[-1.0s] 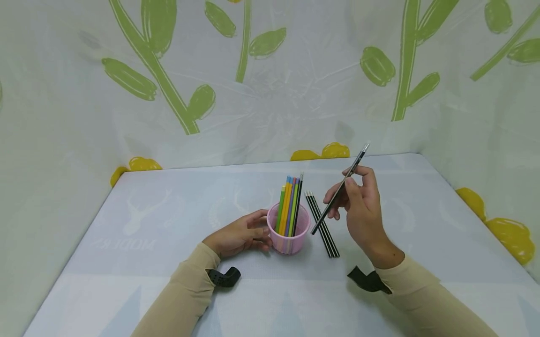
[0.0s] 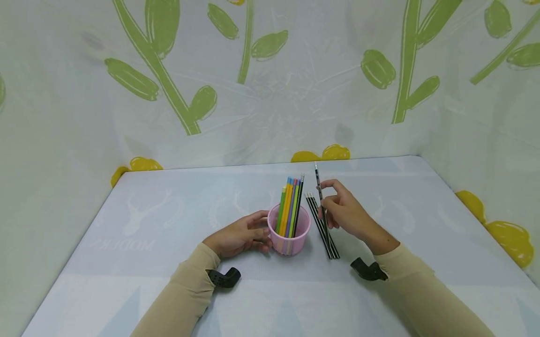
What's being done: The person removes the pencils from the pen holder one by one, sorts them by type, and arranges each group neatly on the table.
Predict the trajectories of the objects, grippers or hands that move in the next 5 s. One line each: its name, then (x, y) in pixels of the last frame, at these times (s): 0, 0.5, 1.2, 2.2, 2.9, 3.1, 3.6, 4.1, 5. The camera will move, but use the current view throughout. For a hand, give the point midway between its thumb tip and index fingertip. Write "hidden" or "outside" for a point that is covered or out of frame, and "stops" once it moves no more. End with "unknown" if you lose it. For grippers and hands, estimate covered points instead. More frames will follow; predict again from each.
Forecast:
black striped pencil: (322, 205) (322, 208) (326, 212) (329, 222) stops
right hand: (319, 195) (318, 200) (321, 206) (320, 211) (322, 214) (321, 215) (320, 215) (320, 216) (316, 210)

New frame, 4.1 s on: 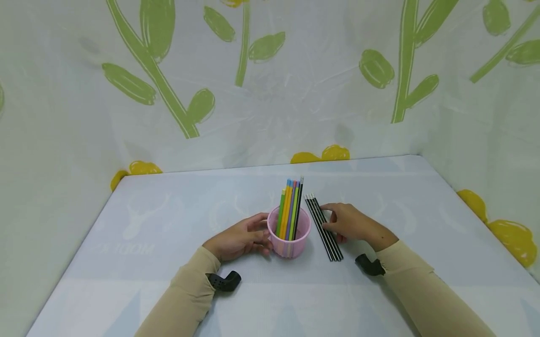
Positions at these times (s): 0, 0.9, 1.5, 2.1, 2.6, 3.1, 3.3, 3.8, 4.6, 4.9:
black striped pencil: (298, 210) (298, 210) (298, 210) (298, 210) (298, 209) (305, 203) (311, 196) (333, 185) (328, 194) (328, 199)
right hand: (320, 218) (316, 211) (304, 195) (294, 209) (297, 207) (305, 198) (311, 192) (333, 175) (324, 182) (323, 187)

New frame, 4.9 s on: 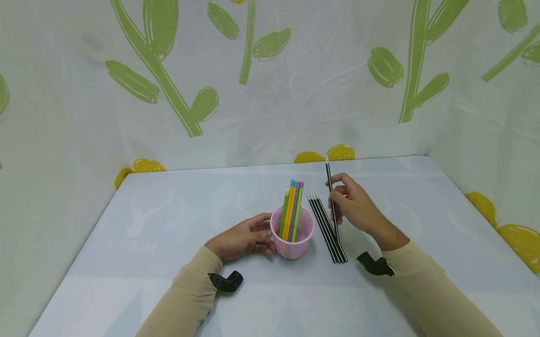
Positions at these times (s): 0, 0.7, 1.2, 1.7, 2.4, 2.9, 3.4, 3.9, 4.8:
black striped pencil: (332, 200) (332, 211) (338, 224) (337, 225) (336, 227) (334, 228) hidden hidden hidden
left hand: (275, 227) (276, 227) (275, 227) (276, 227) (275, 227) (275, 228) (275, 228) (276, 228) (276, 204)
right hand: (328, 188) (327, 200) (330, 211) (328, 213) (326, 215) (315, 206) (301, 209) (293, 223) (292, 225)

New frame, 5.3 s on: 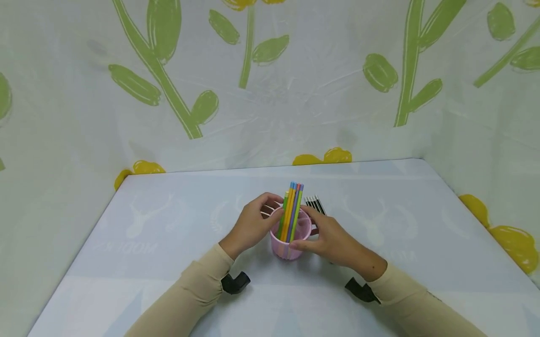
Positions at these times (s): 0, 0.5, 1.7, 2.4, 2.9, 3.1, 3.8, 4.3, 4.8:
green pencil: (283, 216) (282, 216) (269, 207) (240, 193) (240, 207) (243, 213) (249, 222) (248, 227) (247, 228)
left hand: (283, 206) (283, 210) (265, 198) (233, 177) (236, 188) (240, 196) (246, 208) (246, 211) (247, 213)

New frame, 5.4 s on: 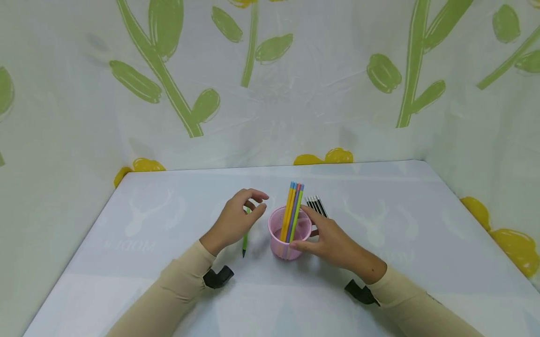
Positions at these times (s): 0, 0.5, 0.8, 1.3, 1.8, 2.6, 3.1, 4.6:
yellow pencil with blue end: (287, 213) (287, 213) (287, 212) (287, 211) (286, 211) (284, 209) (277, 202) (246, 210)
left hand: (265, 203) (284, 201) (287, 204) (288, 208) (288, 208) (286, 206) (275, 192) (246, 192)

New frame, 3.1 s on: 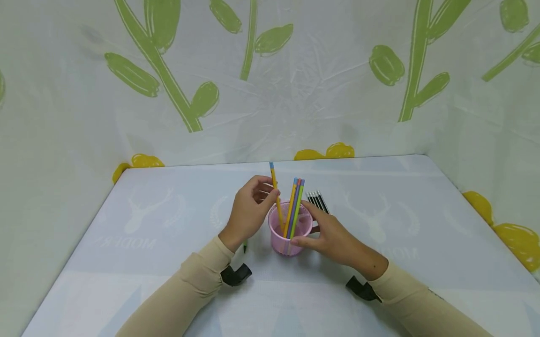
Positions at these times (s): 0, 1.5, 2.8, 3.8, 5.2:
yellow pencil with blue end: (278, 198) (247, 206) (242, 229) (242, 232) (238, 217)
left hand: (276, 187) (247, 188) (245, 209) (249, 208) (290, 200)

